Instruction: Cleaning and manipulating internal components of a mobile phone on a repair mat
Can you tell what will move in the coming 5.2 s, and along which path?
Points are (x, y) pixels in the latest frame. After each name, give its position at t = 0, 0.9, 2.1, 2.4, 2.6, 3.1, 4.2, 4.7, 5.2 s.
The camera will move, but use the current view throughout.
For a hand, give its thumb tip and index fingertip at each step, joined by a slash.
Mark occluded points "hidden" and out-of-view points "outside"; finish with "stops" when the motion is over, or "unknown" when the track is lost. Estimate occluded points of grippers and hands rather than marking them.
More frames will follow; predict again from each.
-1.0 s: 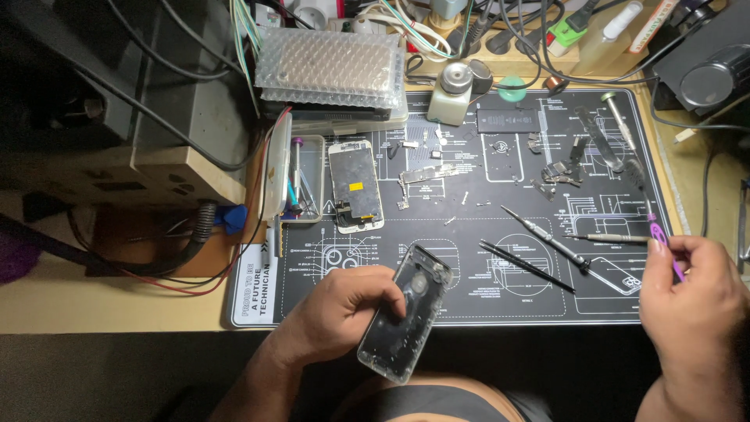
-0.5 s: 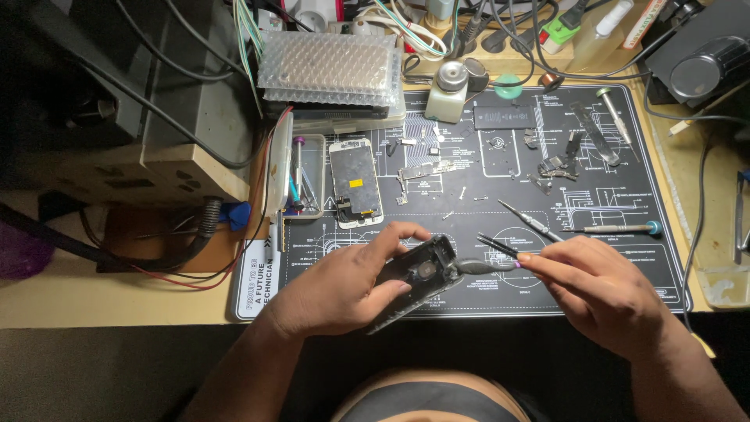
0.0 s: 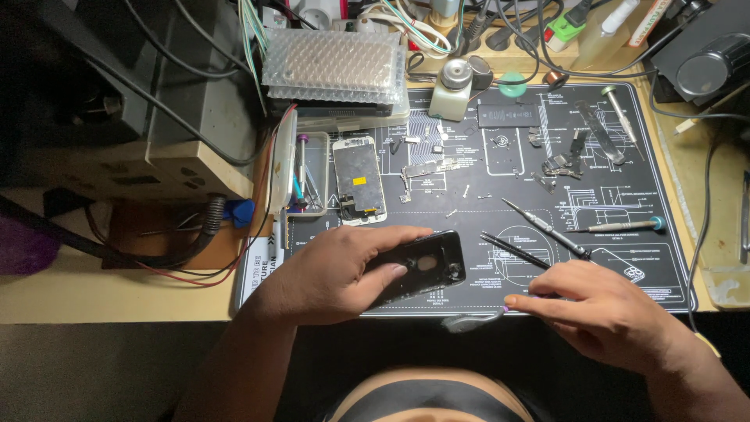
black phone back housing: (408, 272) (412, 276) (427, 261) stops
purple-handled toothbrush: (511, 308) (504, 319) (508, 271) (499, 277) (493, 286) (487, 305) (500, 270) (513, 289) (505, 289)
left hand: (397, 273)/(431, 236) (404, 278)/(434, 246) (424, 258)/(455, 235) stops
right hand: (544, 314)/(510, 301) (535, 331)/(503, 313) (536, 281)/(508, 266) (523, 287)/(499, 274) (525, 296)/(493, 283) (519, 309)/(485, 300) (530, 278)/(502, 270) (550, 303)/(509, 286) (535, 300)/(503, 288)

